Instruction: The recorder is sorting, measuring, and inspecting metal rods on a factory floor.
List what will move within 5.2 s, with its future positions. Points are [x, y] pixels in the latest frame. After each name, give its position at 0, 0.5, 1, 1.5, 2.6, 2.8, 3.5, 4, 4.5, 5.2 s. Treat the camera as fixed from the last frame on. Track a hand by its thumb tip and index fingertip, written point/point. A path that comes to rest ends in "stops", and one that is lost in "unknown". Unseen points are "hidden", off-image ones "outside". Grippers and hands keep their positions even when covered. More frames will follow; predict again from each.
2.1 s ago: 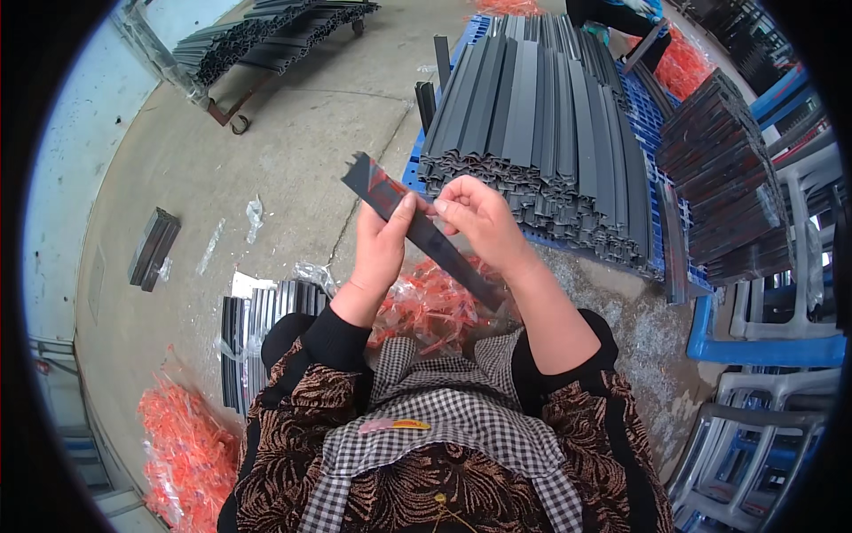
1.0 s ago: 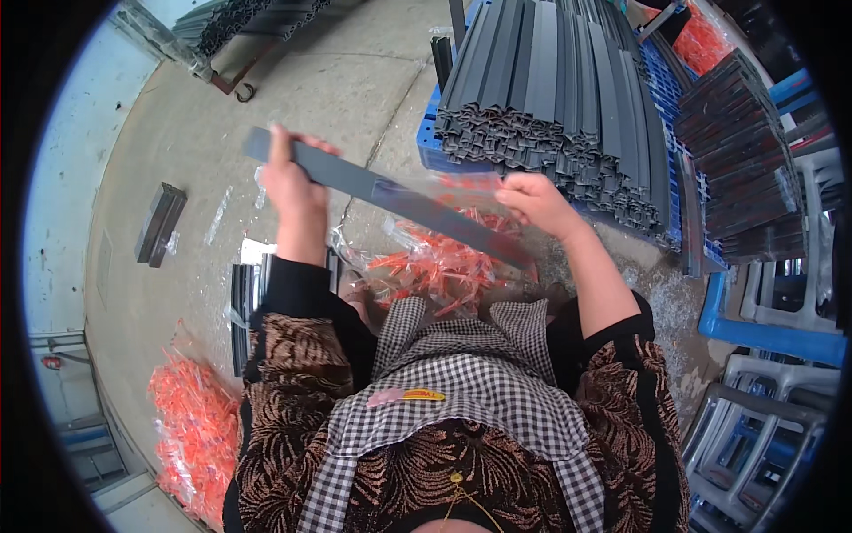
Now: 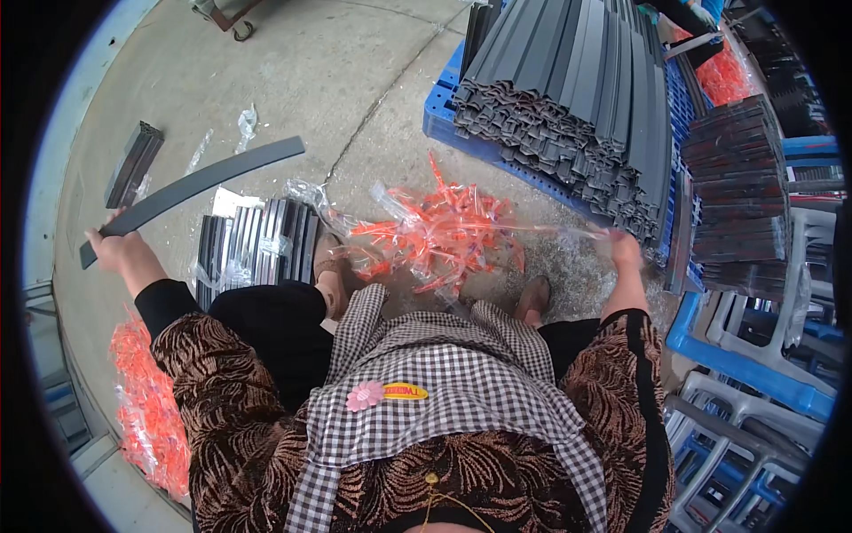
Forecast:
dark gray metal profile rod: [186, 187] [302, 161] [370, 145] [657, 114] [627, 147] [627, 147] [627, 147] hidden hidden hidden
dark gray metal profile rod: hidden hidden hidden hidden [675, 232] [673, 227] [676, 237] [704, 195] [421, 148] [461, 194]
clear film strip with red print: [532, 229] [454, 238] hidden hidden hidden hidden hidden hidden hidden hidden
clear film strip with red print: hidden hidden hidden hidden [675, 232] [673, 227] [676, 237] [704, 195] [421, 148] [461, 194]
left hand: [116, 180]/[127, 180] [162, 109]/[180, 115] [243, 60]/[264, 72] [445, 118]/[452, 125] [474, 267]/[467, 270] [485, 268]/[478, 269] [478, 277]/[472, 277] [498, 240]/[495, 233] [367, 70]/[379, 77] [475, 168]/[482, 157]
right hand: [599, 235]/[606, 236] [466, 230]/[474, 228] [502, 231]/[502, 189] [657, 189]/[669, 181] [654, 283]/[662, 283] [657, 277]/[664, 276] [668, 284]/[675, 285] [669, 308]/[669, 291] [513, 229]/[513, 210] [456, 126]/[453, 95]

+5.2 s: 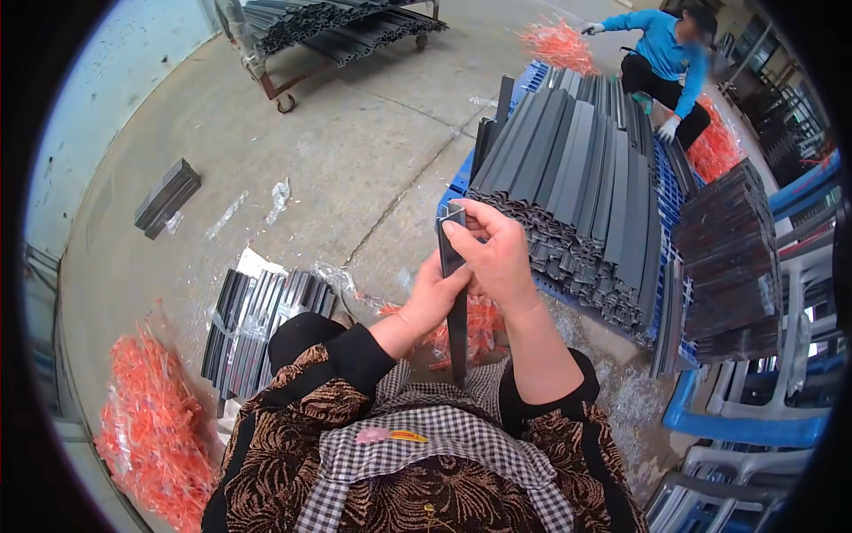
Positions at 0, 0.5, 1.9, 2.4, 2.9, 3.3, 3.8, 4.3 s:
left hand: [468, 267]/[475, 258] [476, 283]/[475, 271] [460, 276]/[452, 264] [461, 276]/[460, 270] [467, 288]/[466, 278] [468, 291]/[466, 276] [460, 284]/[455, 268] [454, 280]/[447, 272]
right hand: [454, 234]/[454, 210] [485, 247]/[481, 230] [487, 264]/[486, 258] [482, 249]/[482, 222] [472, 262]/[466, 239] [473, 258]/[474, 241] [475, 263]/[474, 258] [475, 267]/[474, 266]

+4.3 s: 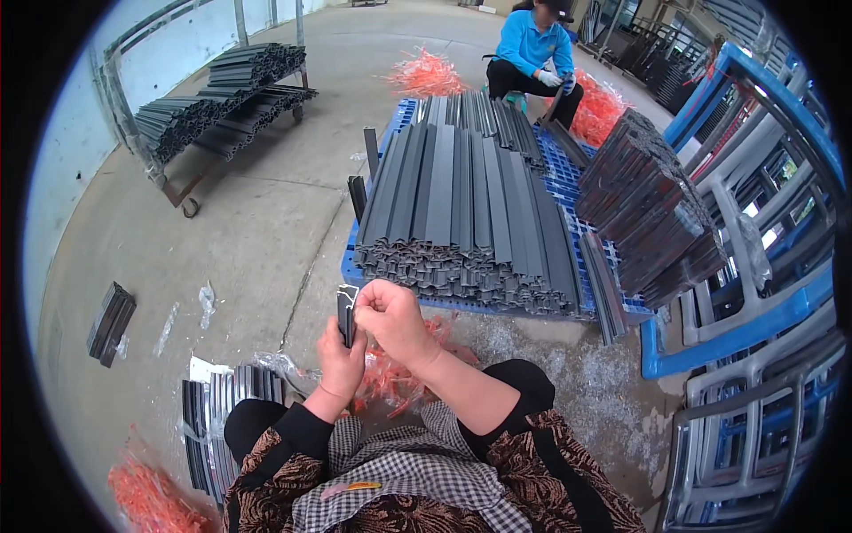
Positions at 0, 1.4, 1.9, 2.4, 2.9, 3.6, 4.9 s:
dark gray metal profile rod: [349, 333] [344, 341] [343, 336] [323, 342] [337, 347] [208, 338] [298, 334]
clear film strip with red print: [349, 333] [344, 332] [344, 333] [336, 324] [332, 335] [409, 345] hidden
left hand: [359, 330]/[350, 325] [354, 327]/[345, 318] [357, 329]/[352, 316] [318, 310]/[326, 309] [297, 291]/[322, 298] [123, 334]/[130, 330] [205, 278]/[226, 281]
right hand: [363, 313]/[361, 312] [351, 308]/[353, 309] [341, 306]/[344, 313] [367, 309]/[370, 318] [342, 346]/[345, 347] [494, 341]/[501, 341] [347, 340]/[336, 324]

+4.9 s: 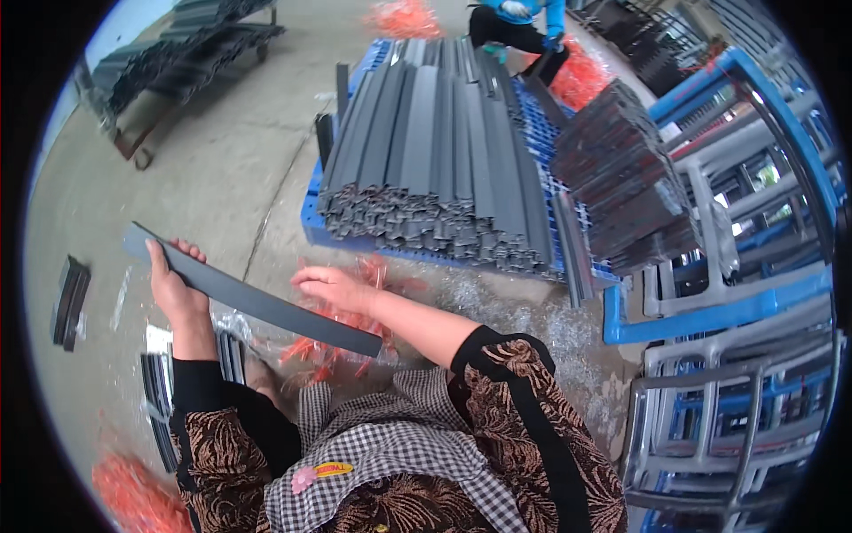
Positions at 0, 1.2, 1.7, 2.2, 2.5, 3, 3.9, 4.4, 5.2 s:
dark gray metal profile rod: [253, 300] [505, 163] [502, 174] [502, 174] [502, 174] hidden hidden hidden hidden
dark gray metal profile rod: hidden [576, 251] [573, 250] [561, 245] [581, 273] [554, 197] [306, 314] [341, 312] [360, 314]
clear film strip with red print: hidden [576, 251] [573, 250] [561, 245] [581, 273] [554, 197] [306, 314] [341, 312] [360, 314]
left hand: [147, 246]/[170, 245] [289, 337]/[290, 344] [324, 346]/[322, 352] [372, 341]/[365, 344] [369, 344]/[363, 345] [355, 285]/[366, 269] [331, 282]/[328, 261] [357, 290]/[353, 263] [359, 298]/[348, 273]
right hand: [307, 302]/[293, 283] [496, 203]/[506, 198] [551, 270]/[555, 268] [545, 300]/[552, 295] [554, 318]/[552, 313] [560, 327]/[532, 302] [314, 262]/[311, 225] [338, 264]/[334, 242] [348, 271]/[341, 262]

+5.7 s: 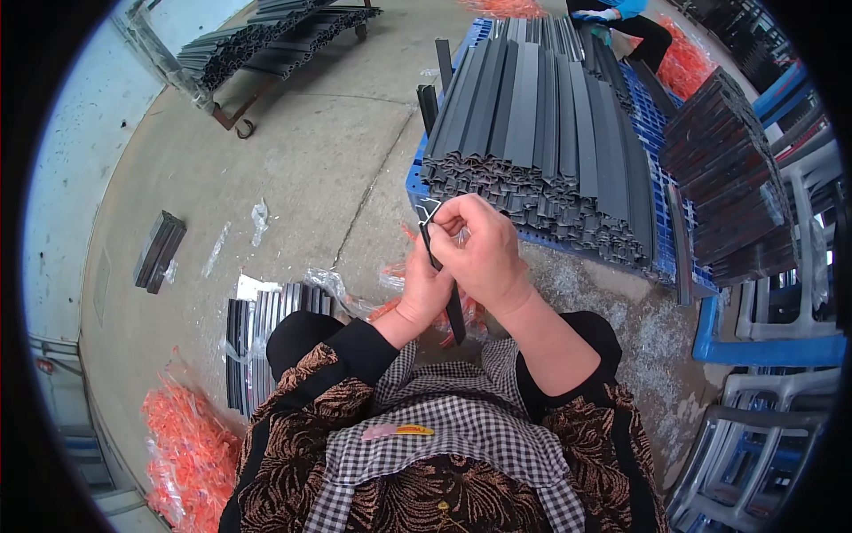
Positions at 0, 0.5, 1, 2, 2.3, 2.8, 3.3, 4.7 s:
dark gray metal profile rod: [443, 273] [425, 265] [420, 267] [393, 264] [349, 233] [219, 251] [285, 236] [637, 195]
clear film strip with red print: [443, 273] [430, 258] [421, 267] [399, 264] [403, 246] [472, 321] [438, 290] hidden
left hand: [461, 253]/[450, 228] [437, 240]/[432, 229] [433, 244]/[433, 235] [347, 199]/[383, 210] [249, 191]/[281, 196] [135, 282]/[151, 274] [192, 210]/[217, 210] [370, 309]/[372, 308]
right hand: [451, 227]/[449, 227] [445, 226]/[448, 228] [417, 230]/[433, 233] [396, 259]/[401, 263] [441, 256]/[449, 266] [521, 308]/[531, 303] [455, 286]/[452, 282] [639, 232]/[648, 226]

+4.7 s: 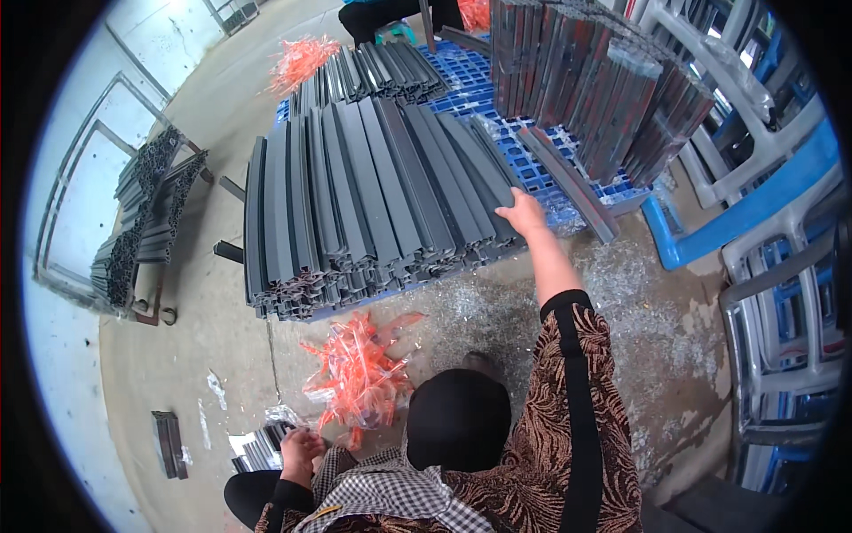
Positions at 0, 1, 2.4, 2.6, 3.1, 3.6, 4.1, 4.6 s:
dark gray metal profile rod: [572, 183] [565, 177] [237, 429] [257, 434] [250, 432] [218, 441] [240, 434] [215, 430]
left hand: [304, 431]/[307, 428] [367, 405]/[367, 405] [205, 379]/[216, 372] [262, 388]/[268, 378] [289, 389]/[283, 366] [279, 400]/[274, 386] [288, 396]/[283, 380] [280, 391]/[274, 376]
right hand: [502, 208]/[511, 193] [595, 237]/[604, 227] [339, 394]/[316, 364] [246, 395]/[230, 366] [250, 390]/[241, 374] [246, 415]/[224, 402] [262, 398]/[249, 384] [245, 406]/[236, 408]

